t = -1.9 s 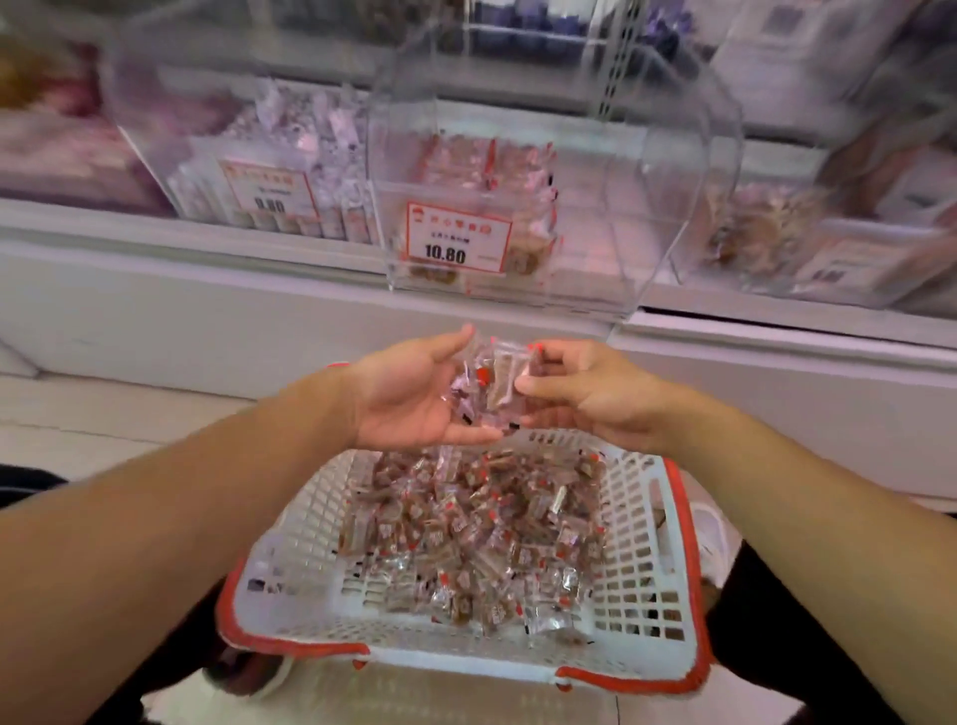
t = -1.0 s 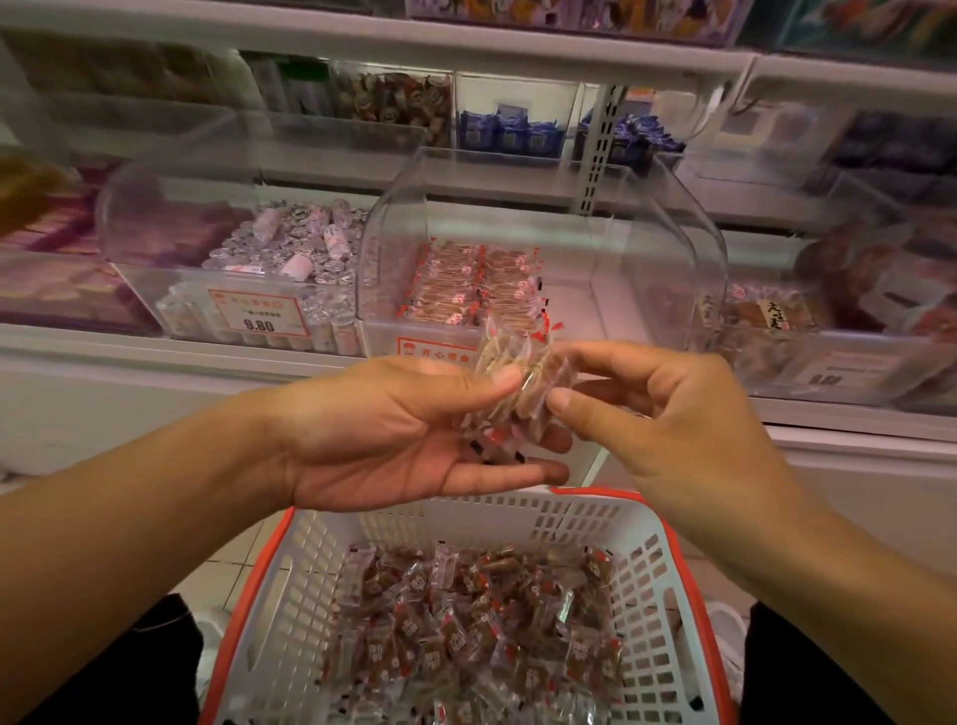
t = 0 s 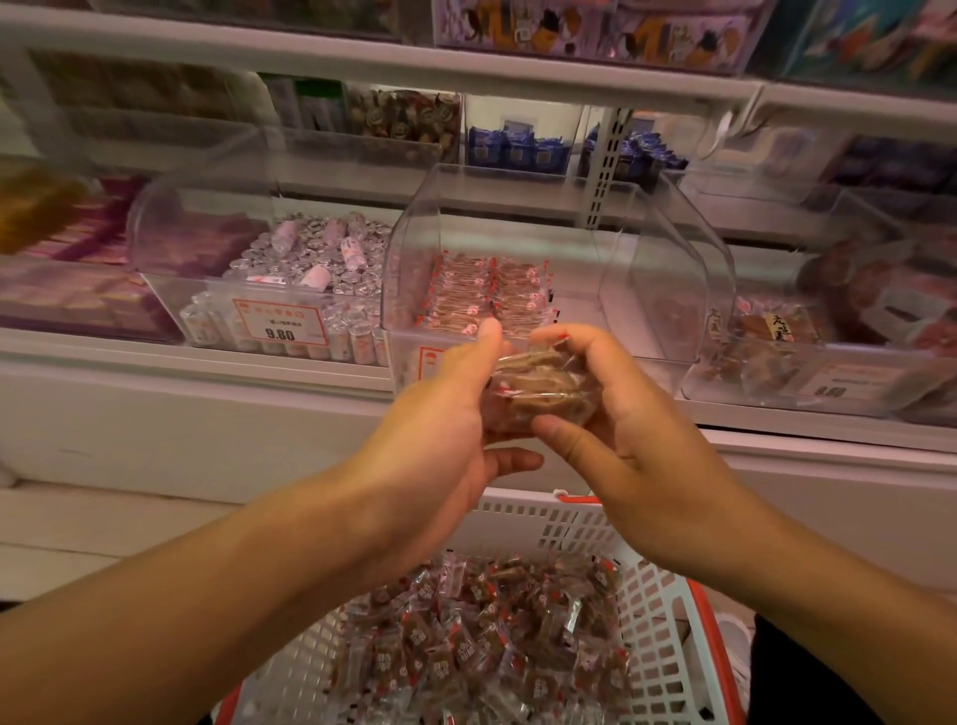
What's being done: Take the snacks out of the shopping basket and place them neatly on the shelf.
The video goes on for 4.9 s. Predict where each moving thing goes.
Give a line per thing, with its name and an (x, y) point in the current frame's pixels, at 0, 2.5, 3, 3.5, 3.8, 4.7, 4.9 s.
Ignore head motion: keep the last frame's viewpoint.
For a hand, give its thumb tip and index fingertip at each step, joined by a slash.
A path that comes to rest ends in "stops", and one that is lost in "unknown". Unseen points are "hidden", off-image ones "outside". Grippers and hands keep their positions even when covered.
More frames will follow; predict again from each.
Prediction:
bunch of clear-wrapped brown snacks: (538, 389) (532, 340) (531, 365) (529, 351) (529, 351) hidden hidden
left hand: (502, 327)/(561, 360) (543, 353)/(545, 340) (525, 393)/(506, 358) (541, 352)/(529, 297) (528, 363)/(519, 310) (418, 713)/(408, 671) outside/(434, 712)
right hand: (525, 423)/(518, 342) (517, 368)/(514, 352) unknown

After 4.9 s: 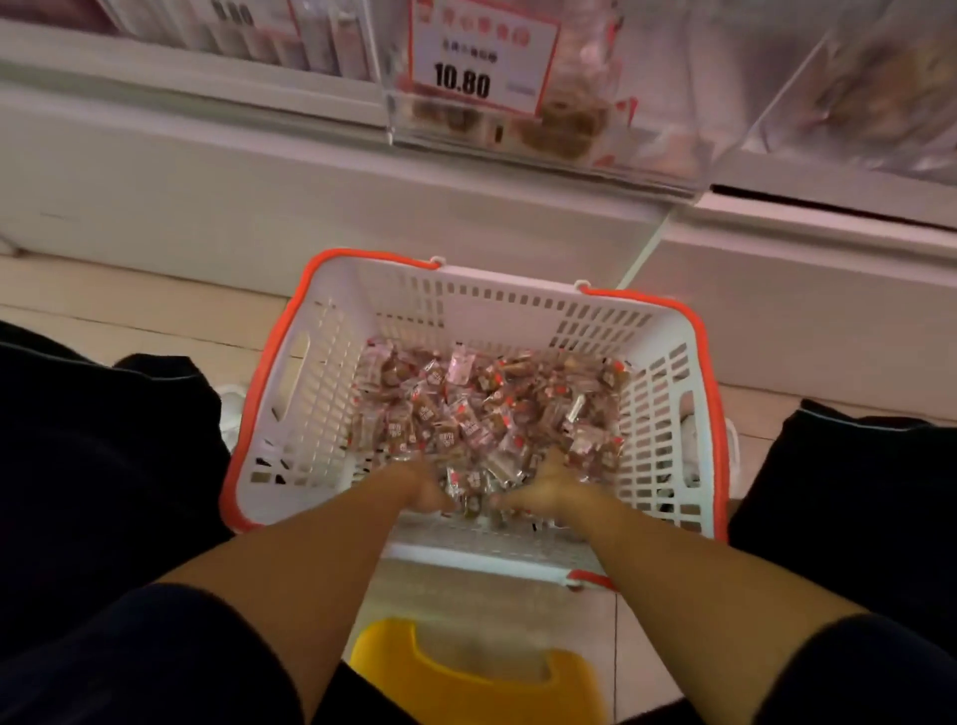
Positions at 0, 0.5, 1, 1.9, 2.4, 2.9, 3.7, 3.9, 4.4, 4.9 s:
bunch of clear-wrapped brown snacks: hidden (481, 471) (503, 442) (636, 86) (673, 41) (644, 20) (642, 53) outside outside outside
left hand: (457, 507)/(440, 468) (473, 493)/(446, 471) (477, 439)/(468, 460) (617, 60)/(654, 198) outside/(720, 108) outside/(764, 21) outside/(689, 84) outside outside outside
right hand: (490, 506)/(540, 459) (471, 479)/(501, 450) (508, 441)/(527, 427) (711, 35)/outside outside outside (640, 88)/outside (640, 0)/outside outside outside

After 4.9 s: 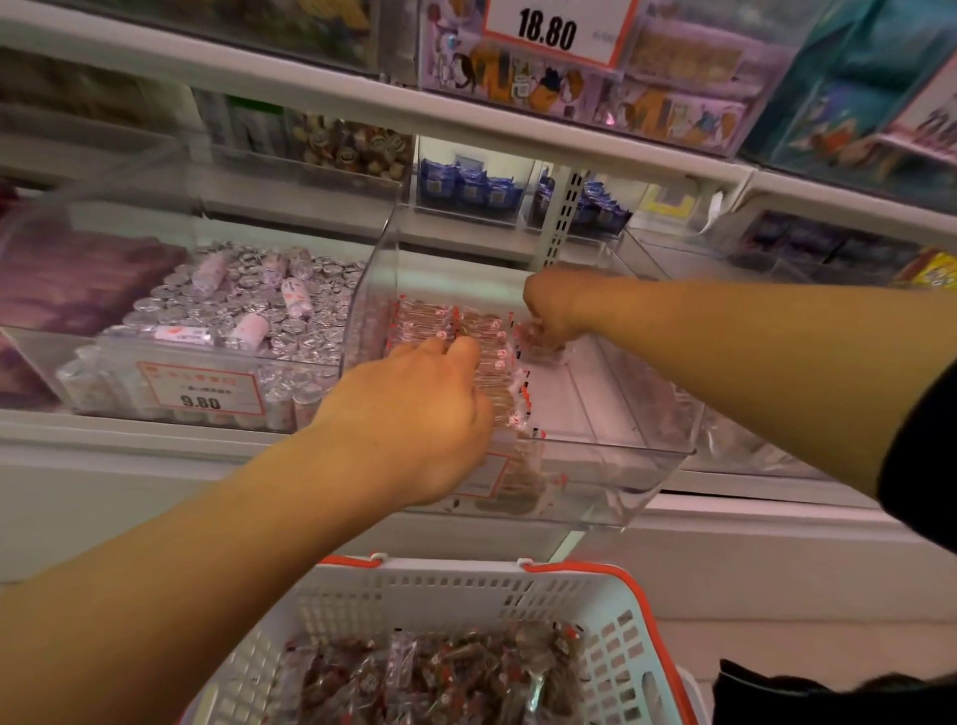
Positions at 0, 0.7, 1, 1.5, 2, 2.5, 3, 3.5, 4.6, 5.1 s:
bunch of clear-wrapped brown snacks: (541, 338) (550, 355) stops
bunch of clear-wrapped brown snacks: hidden hidden hidden hidden outside outside outside (514, 723) (542, 563) (533, 584)
left hand: (486, 375)/(477, 360) (503, 439)/(463, 454) (405, 723)/(384, 718) outside outside outside outside outside/(505, 724) (594, 583)/(596, 590) (517, 717)/(540, 645)
right hand: (554, 335)/(552, 320) (529, 342)/(537, 326) (436, 715)/(444, 680) outside outside outside outside (524, 690)/(517, 657) (569, 574)/(546, 432) (542, 622)/(508, 483)

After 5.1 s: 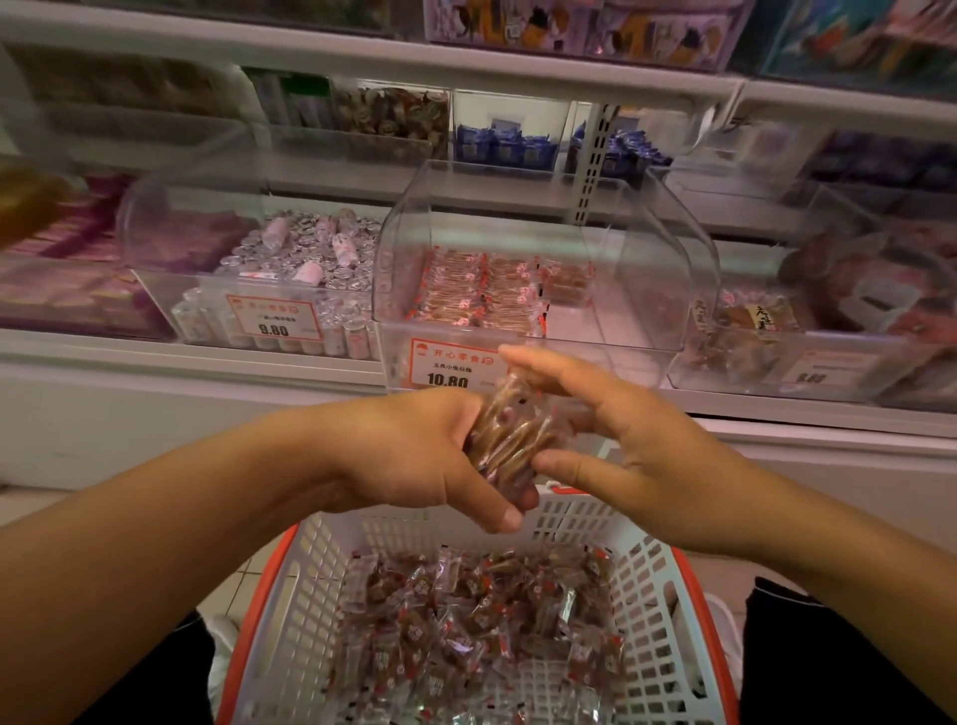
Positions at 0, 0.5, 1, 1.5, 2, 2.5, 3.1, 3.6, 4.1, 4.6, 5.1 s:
bunch of clear-wrapped brown snacks: (519, 433) (586, 277) (568, 296) (572, 291) hidden hidden hidden hidden hidden (577, 297) (577, 297)
bunch of clear-wrapped brown snacks: hidden hidden hidden hidden hidden hidden hidden (432, 718) (501, 610) (588, 439) (554, 390)
left hand: (507, 529)/(529, 487) (522, 311)/(501, 218) (499, 305)/(495, 295) (491, 302)/(481, 317) (492, 324)/(464, 341) outside/(383, 695) (402, 653)/(340, 666) (395, 639)/(372, 664) (507, 574)/(495, 606) (592, 377)/(596, 467) (568, 350)/(621, 431)
right hand: (525, 458)/(494, 350) (573, 313)/(574, 280) (573, 310)/(573, 290) (590, 280)/(587, 279) (551, 255)/(556, 247) outside/(524, 716) outside/(457, 724) outside/(449, 717) (523, 617)/(510, 592) (628, 433)/(582, 402) (591, 387)/(552, 333)

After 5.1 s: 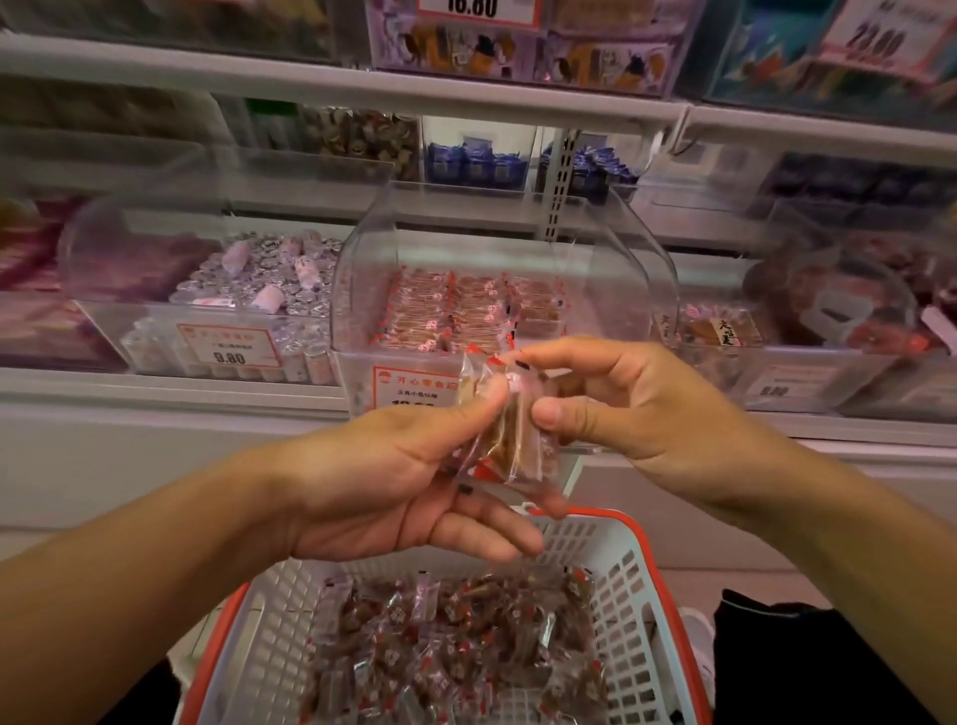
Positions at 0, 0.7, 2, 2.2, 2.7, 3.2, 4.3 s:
bunch of clear-wrapped brown snacks: (505, 422) (539, 446) (537, 320) (544, 325) stops
left hand: (514, 382)/(575, 461) (566, 527)/(544, 497) (443, 319)/(443, 322) (445, 319)/(445, 320) (447, 316)/(451, 314) (373, 634)/(368, 616) (403, 689)/(392, 706)
right hand: (543, 417)/(504, 361) (533, 491)/(498, 421) (547, 329)/(544, 313) (552, 314)/(549, 305) (558, 312)/(549, 300) (444, 642)/(453, 610) outside/(450, 702)

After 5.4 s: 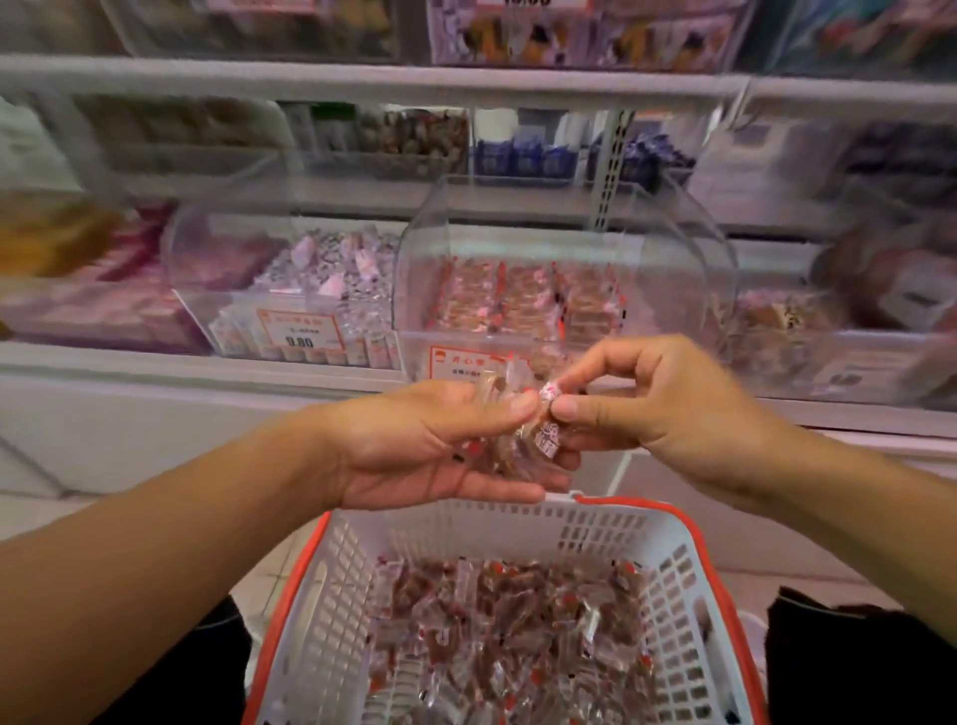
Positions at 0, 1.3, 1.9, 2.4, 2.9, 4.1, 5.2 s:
bunch of clear-wrapped brown snacks: (523, 423) (586, 322) (593, 327) (591, 343) (591, 343) (591, 343) hidden
bunch of clear-wrapped brown snacks: hidden hidden hidden hidden hidden (541, 651) (542, 339)
left hand: (542, 412)/(574, 432) (497, 298)/(498, 305) (496, 291)/(502, 286) (490, 367)/(470, 374) (429, 650)/(401, 604) (433, 644)/(417, 645) (532, 307)/(517, 340)
right hand: (560, 419)/(557, 406) (604, 317)/(598, 297) (616, 298)/(602, 289) (541, 276)/(565, 291) (572, 650)/(579, 568) (525, 646)/(531, 632) (548, 379)/(555, 289)

